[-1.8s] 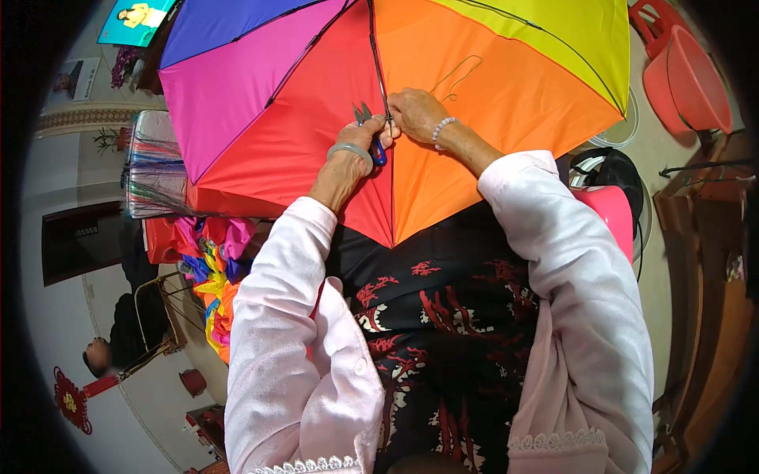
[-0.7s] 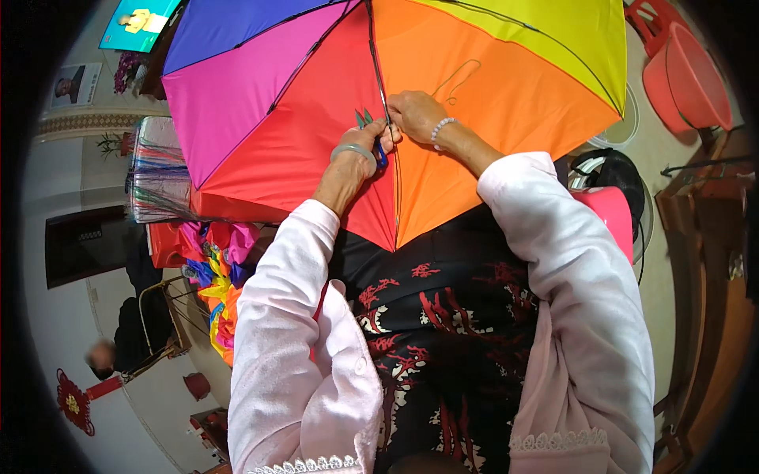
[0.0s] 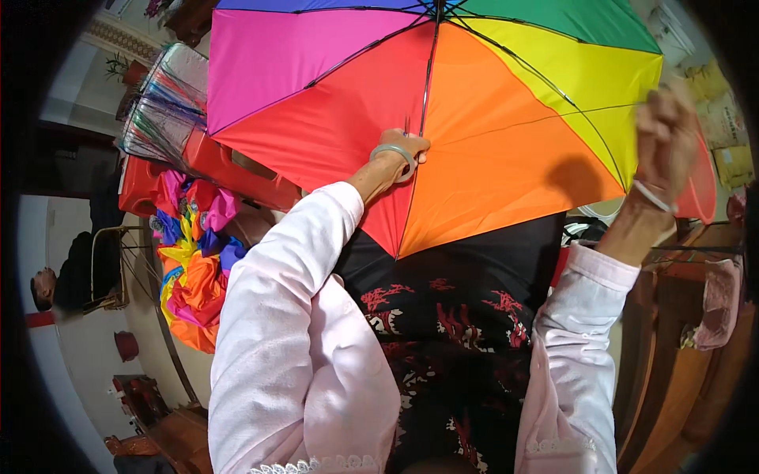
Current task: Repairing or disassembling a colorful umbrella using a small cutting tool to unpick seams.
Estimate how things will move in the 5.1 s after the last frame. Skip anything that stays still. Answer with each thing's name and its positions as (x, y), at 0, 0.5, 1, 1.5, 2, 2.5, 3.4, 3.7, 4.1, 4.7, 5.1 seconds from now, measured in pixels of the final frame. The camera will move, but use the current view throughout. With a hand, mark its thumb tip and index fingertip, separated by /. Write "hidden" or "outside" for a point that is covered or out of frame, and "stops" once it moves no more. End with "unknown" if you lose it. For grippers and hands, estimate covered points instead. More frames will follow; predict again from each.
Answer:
rainbow umbrella: (431, 78) (427, 80) (424, 84) (423, 91) (422, 89) (421, 90) (425, 85) (427, 75) (432, 59) (437, 47) (432, 54)
blue-handled thread snips: (407, 129) (394, 132) (391, 138) (383, 139) (380, 138) (392, 140) (391, 128) (401, 127) (394, 97) (370, 88) (369, 96)
needle with dark thread: (617, 107) (435, 131) (423, 137) (423, 142) (423, 141) (422, 140) (451, 101) (549, 91) (547, 61) (431, 83) (400, 107)
left hand: (423, 138)/(417, 147) (411, 139)/(415, 147) (410, 137)/(415, 146) (398, 136)/(400, 144) (394, 135)/(399, 142) (404, 133)/(410, 143) (409, 133)/(411, 140) (419, 142)/(414, 146) (397, 114)/(392, 114) (392, 92)/(391, 97) (385, 94)/(386, 100)
right hand: (656, 88)/(654, 98) (437, 137)/(441, 136) (423, 137)/(429, 137) (428, 142)/(433, 136) (433, 141)/(438, 137) (430, 139)/(436, 138) (486, 76)/(488, 79) (633, 55)/(625, 50) (657, 34)/(648, 29) (452, 92)/(448, 91) (406, 106)/(404, 109)

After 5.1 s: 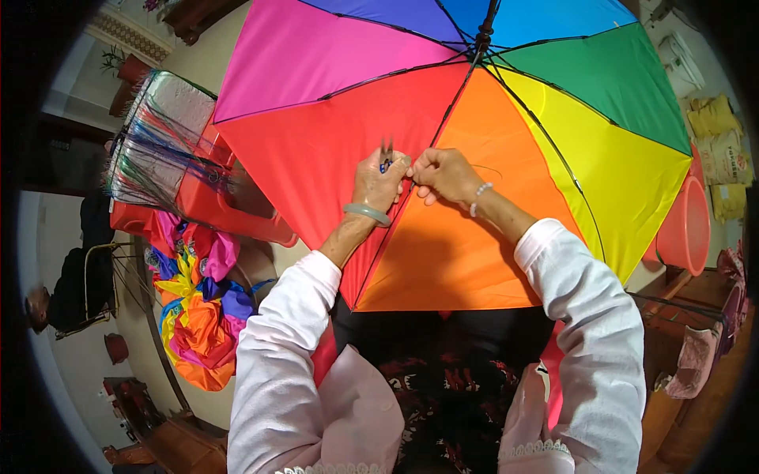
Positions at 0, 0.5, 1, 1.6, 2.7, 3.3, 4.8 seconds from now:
rainbow umbrella: (460, 116) (456, 119) (467, 108) (459, 114) (456, 120) (456, 118) (482, 110)
blue-handled thread snips: (385, 159) (399, 161) (416, 174) (379, 154) (409, 160) (413, 176) (484, 151)
needle with dark thread: (417, 171) (515, 143) (552, 118) (410, 171) (557, 142) (556, 146) hidden
left hand: (404, 159)/(404, 163) (411, 175)/(401, 175) (415, 177)/(411, 173) (401, 155)/(402, 162) (413, 169)/(406, 166) (400, 186)/(391, 182) (473, 158)/(459, 155)
right hand: (424, 171)/(421, 173) (578, 114)/(581, 112) (622, 86)/(621, 85) (413, 174)/(412, 174) (687, 126)/(677, 110) (723, 144)/(712, 121) (667, 189)/(667, 186)

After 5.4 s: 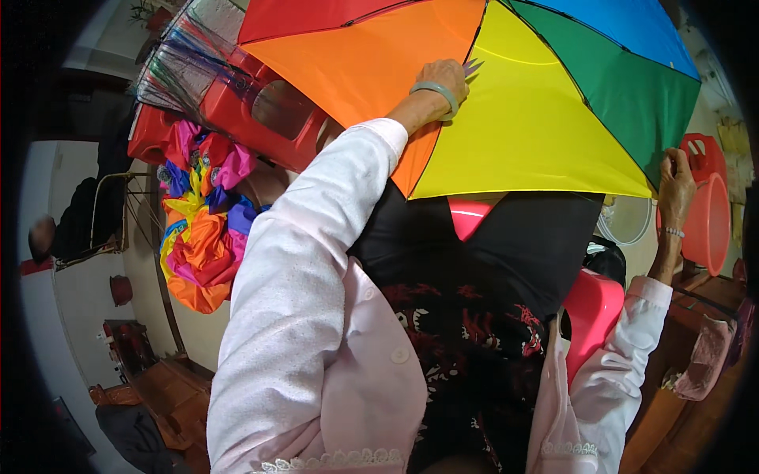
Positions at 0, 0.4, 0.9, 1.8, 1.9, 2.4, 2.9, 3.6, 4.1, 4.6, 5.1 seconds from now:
rainbow umbrella: (480, 57) (476, 52) (474, 59) (475, 91) (467, 92) (474, 92) (473, 97) (469, 98) (470, 91) (474, 89) (474, 80)
blue-handled thread snips: (470, 70) (445, 81) (455, 111) (447, 111) (440, 110) (437, 106) (434, 104) (430, 101) (421, 119) (432, 117) (442, 99)
needle with dark thread: hidden hidden (663, 68) (516, 108) (538, 102) (543, 120) (539, 118) (536, 116) (532, 115) (534, 115) (573, 101)
left hand: (455, 84)/(445, 85) (448, 98)/(437, 94) (455, 125)/(445, 124) (461, 133)/(456, 137) (458, 133)/(454, 137) (452, 122)/(454, 134) (451, 118)/(453, 128) (449, 113)/(452, 122) (437, 108)/(441, 117) (448, 109)/(448, 121) (463, 112)/(458, 122)
right hand: (667, 155)/(668, 152) (660, 152)/(660, 149) (672, 68)/(669, 55) (568, 64)/(562, 67) (619, 43)/(610, 45) (488, 107)/(487, 111) (471, 125)/(472, 122) (472, 112)/(476, 119) (472, 121)/(471, 122) (467, 115)/(467, 118) (685, 109)/(681, 108)

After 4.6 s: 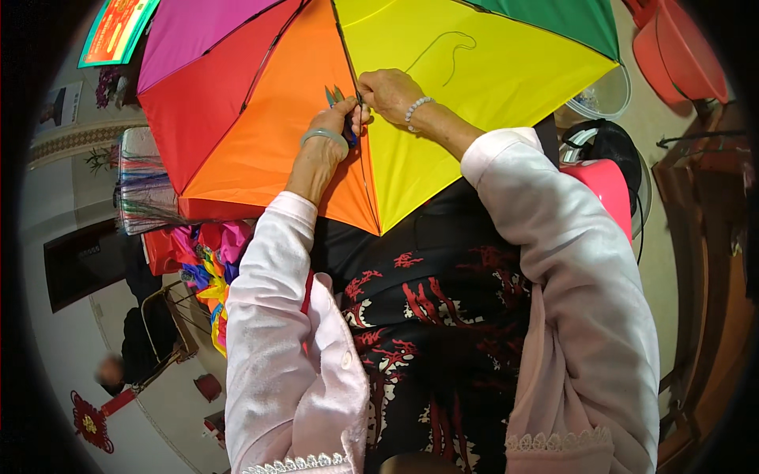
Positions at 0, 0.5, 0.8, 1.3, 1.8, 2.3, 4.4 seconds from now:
rainbow umbrella: (361, 65) (349, 59) (342, 54) (351, 48) (350, 50) (349, 54) (349, 62)
blue-handled thread snips: (342, 114) (336, 94) (341, 95) (338, 95) (339, 101) (322, 108) (329, 112)
needle with dark thread: (429, 47) (389, 12) (386, 59) (371, 93) (369, 94) (369, 95) (360, 96)
left hand: (352, 97)/(356, 108) (362, 92)/(362, 104) (366, 99)/(364, 110) (358, 98)/(363, 109) (359, 96)/(365, 107) (341, 104)/(352, 105) (334, 95)/(346, 99)
right hand: (366, 92)/(371, 94) outside outside (379, 87)/(381, 84) (373, 90)/(376, 88) (379, 92)/(383, 84) (373, 99)/(382, 102)

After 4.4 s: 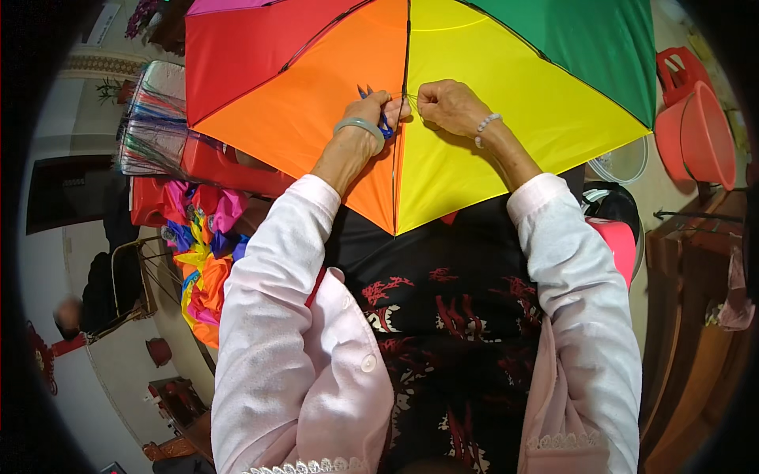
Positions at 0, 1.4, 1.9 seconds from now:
rainbow umbrella: (409, 65) (405, 41) outside
blue-handled thread snips: (374, 107) (373, 92) (389, 93)
left hand: (383, 92)/(395, 100) (394, 92)/(395, 102) (406, 92)/(407, 104)
right hand: (425, 109)/(432, 114) (417, 82)/(422, 85) (422, 102)/(428, 109)

